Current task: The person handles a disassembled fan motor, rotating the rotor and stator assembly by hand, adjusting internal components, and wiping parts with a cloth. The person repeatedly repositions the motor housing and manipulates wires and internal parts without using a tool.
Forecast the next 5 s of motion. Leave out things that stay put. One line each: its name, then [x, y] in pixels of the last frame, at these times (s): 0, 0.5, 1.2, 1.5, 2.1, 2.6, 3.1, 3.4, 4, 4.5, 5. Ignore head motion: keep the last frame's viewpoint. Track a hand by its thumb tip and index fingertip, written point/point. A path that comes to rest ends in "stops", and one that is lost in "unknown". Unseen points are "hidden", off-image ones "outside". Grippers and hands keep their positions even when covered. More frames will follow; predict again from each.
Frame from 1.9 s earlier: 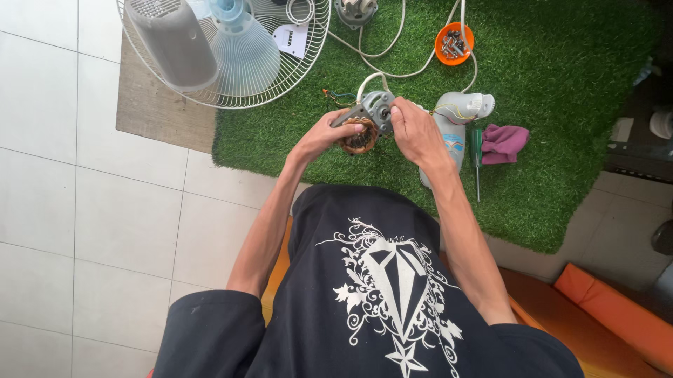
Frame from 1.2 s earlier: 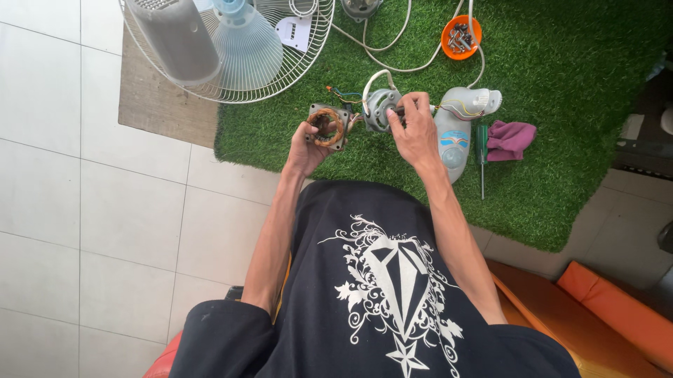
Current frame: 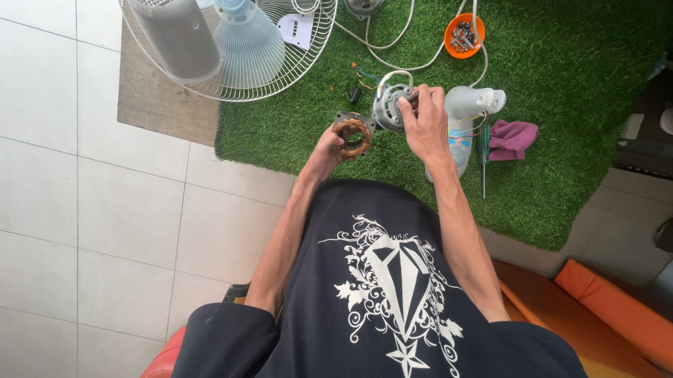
copper-wound stator: [352, 135] [367, 134] [393, 113] [394, 108] [413, 132] [425, 133] [418, 129] [417, 124] [396, 121] [381, 105] [381, 110]
grey motor housing with shaft: [393, 107] [390, 104] [399, 93] [401, 89] [404, 110] [406, 108] hidden hidden hidden [374, 122] [373, 126]
left hand: [340, 142]/[353, 121] [370, 149]/[371, 124] [404, 118]/[397, 98] [406, 110]/[393, 85] [415, 99]/[434, 95] [418, 112]/[429, 109] [426, 162]/[425, 116] [421, 141]/[413, 100] [402, 157]/[391, 82] [371, 139]/[365, 92] [371, 141]/[364, 95]
right hand: [400, 101]/[410, 96] [393, 105]/[403, 97] [406, 111]/[412, 98] [390, 127]/[409, 96] [418, 121]/[424, 108] [427, 122]/[441, 113] [434, 126]/[434, 118] [439, 121]/[434, 115] [412, 118]/[415, 113] [394, 102]/[402, 104] [394, 107]/[403, 110]

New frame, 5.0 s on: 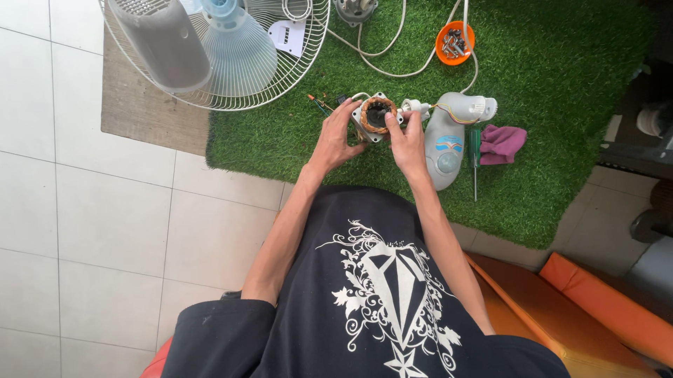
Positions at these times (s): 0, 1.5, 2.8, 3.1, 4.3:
copper-wound stator: [375, 116] [448, 113] [441, 126] [437, 123] [425, 130]
grey motor housing with shaft: [367, 131] [409, 105] [404, 116] [401, 114] [389, 124]
black capacitor with wires: [341, 102] [362, 103] [372, 103] [374, 101] [366, 108]
left hand: [365, 146]/[359, 100] [414, 127]/[399, 103] [412, 139]/[406, 114] [409, 128]/[408, 115] [378, 112]/[397, 119]
right hand: [389, 113]/[397, 116] [456, 116]/[442, 106] [429, 144]/[452, 117] [421, 146]/[448, 111] [403, 147]/[437, 110]

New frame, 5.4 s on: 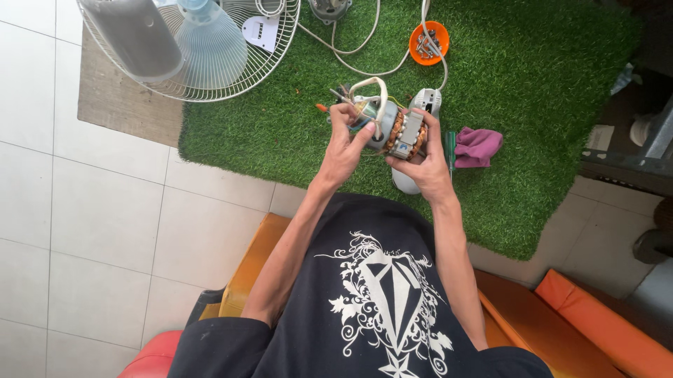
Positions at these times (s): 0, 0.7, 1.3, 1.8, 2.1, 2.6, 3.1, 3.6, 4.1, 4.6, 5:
copper-wound stator: [408, 134] [410, 136] [407, 136] [401, 140] [406, 140] [407, 137] [412, 140] [403, 132] [384, 142] [396, 146] [378, 135]
grey motor housing with shaft: [379, 123] [366, 115] [364, 124] [363, 125] [365, 126] [365, 130] [363, 122] [352, 112] [341, 118] [322, 110] [320, 125]
white plastic fan stand: [422, 126] [422, 126] [422, 126] [422, 126] [422, 126] [422, 126] [422, 126] [395, 103] [390, 105] [392, 107] [399, 102]
left hand: [373, 124]/[359, 107] [371, 132]/[331, 101] [361, 131]/[334, 106] [353, 127]/[351, 108] [356, 126]/[360, 117] [351, 120]/[356, 126] [360, 126]/[359, 115] [361, 134]/[351, 115] [329, 123]/[329, 111] [327, 110]/[310, 100] [305, 125]/[331, 129]
right hand: [386, 163]/[414, 110] [392, 164]/[414, 112] [387, 161]/[416, 116] [377, 159]/[418, 120] [381, 154]/[424, 122] [388, 151]/[428, 121] [391, 158]/[433, 125] [393, 162]/[424, 116] [368, 165]/[401, 122] [374, 157]/[420, 131] [357, 153]/[400, 119]

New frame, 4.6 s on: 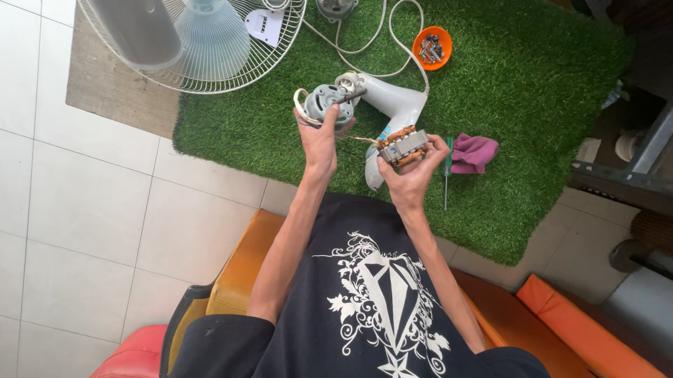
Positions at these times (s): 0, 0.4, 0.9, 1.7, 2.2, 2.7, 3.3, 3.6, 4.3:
copper-wound stator: [403, 148] [387, 136] [368, 121] [356, 107] [343, 106] [332, 106] [322, 127] [319, 135] [329, 132]
grey motor housing with shaft: [328, 107] [324, 122] [308, 124] [315, 124] [322, 132] [317, 135] [312, 144] [313, 150] [318, 146]
left hand: [333, 107]/[316, 96] [309, 121]/[334, 127] [313, 134]/[275, 122] [331, 130]/[306, 110] [315, 133]/[310, 117] [319, 128]/[310, 118] [317, 150]/[311, 121] [331, 153]/[316, 124] [331, 156]/[320, 130]
right hand: [380, 157]/[427, 135] [365, 153]/[410, 122] [346, 136]/[378, 106] [334, 125]/[370, 90] [325, 125]/[356, 91] [314, 121]/[348, 94] [311, 150]/[333, 126] [315, 162]/[329, 137] [322, 152]/[340, 112]

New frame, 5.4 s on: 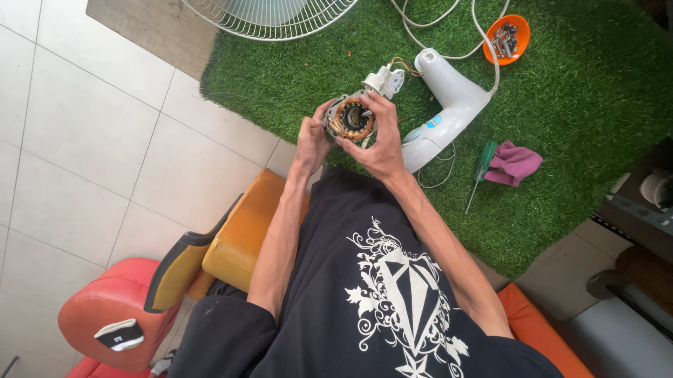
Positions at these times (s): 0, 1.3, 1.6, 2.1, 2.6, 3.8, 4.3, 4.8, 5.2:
copper-wound stator: [352, 120] [352, 108] [358, 107] [367, 110] [365, 114] [367, 118] [364, 116] [372, 127] [386, 129]
grey motor housing with shaft: [333, 122] [376, 130] [381, 134] [380, 137] [379, 141] [379, 143] [388, 130] [394, 129] [393, 126]
white plastic fan stand: [456, 102] [474, 119] [486, 126] [491, 121] stops
black capacitor with wires: hidden [390, 117] [393, 121] [399, 129] hidden hidden hidden hidden hidden
left hand: [318, 114]/[338, 98] [337, 98]/[366, 100] [343, 92]/[374, 99] [352, 102]/[373, 106] [351, 104]/[369, 106] [350, 100]/[376, 104] [347, 102]/[369, 94] [359, 115]/[380, 106] [373, 118]/[391, 107]
right hand: [338, 142]/[364, 97] [391, 132]/[395, 106] [385, 141]/[399, 115] [387, 148]/[404, 114] [396, 144]/[396, 126] [400, 138]/[399, 125] [392, 133]/[415, 125] [401, 120]/[432, 116] [405, 119]/[427, 117]

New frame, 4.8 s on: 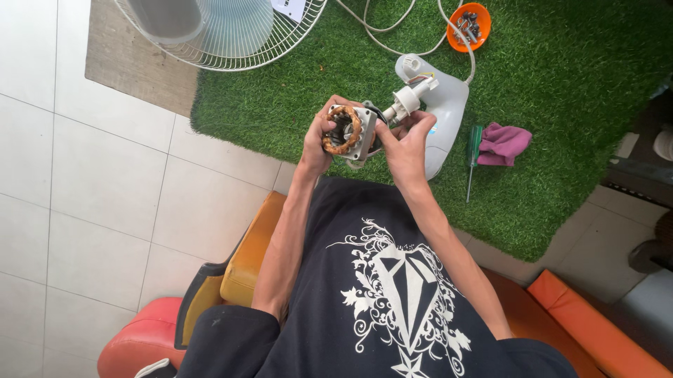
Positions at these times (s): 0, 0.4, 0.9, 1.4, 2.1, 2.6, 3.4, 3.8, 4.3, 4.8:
copper-wound stator: [348, 131] [361, 131] [360, 127] [351, 123] [368, 124] [380, 134] [391, 124] [388, 120] [388, 120] [391, 113]
grey motor housing with shaft: [371, 130] [371, 128] [369, 125] [358, 121] [353, 108] [367, 113] [369, 109] stops
black capacitor with wires: hidden hidden hidden hidden hidden hidden [348, 116] [339, 119] [336, 130] [343, 126]
left hand: [333, 122]/[353, 111] [347, 123]/[363, 110] [359, 113]/[359, 108] [340, 106]/[344, 101] [331, 105]/[358, 100] [353, 121]/[367, 103] [351, 113]/[351, 108] [341, 116]/[345, 114] [332, 115]/[340, 116] [347, 119]/[351, 115]
right hand: [377, 121]/[408, 112] [382, 120]/[405, 114] [375, 135]/[388, 106] [361, 125]/[376, 95] [381, 117]/[383, 123] [392, 126]/[395, 109] [406, 117]/[404, 124] [406, 115]/[400, 116] [405, 114]/[400, 113] [407, 109]/[401, 114]

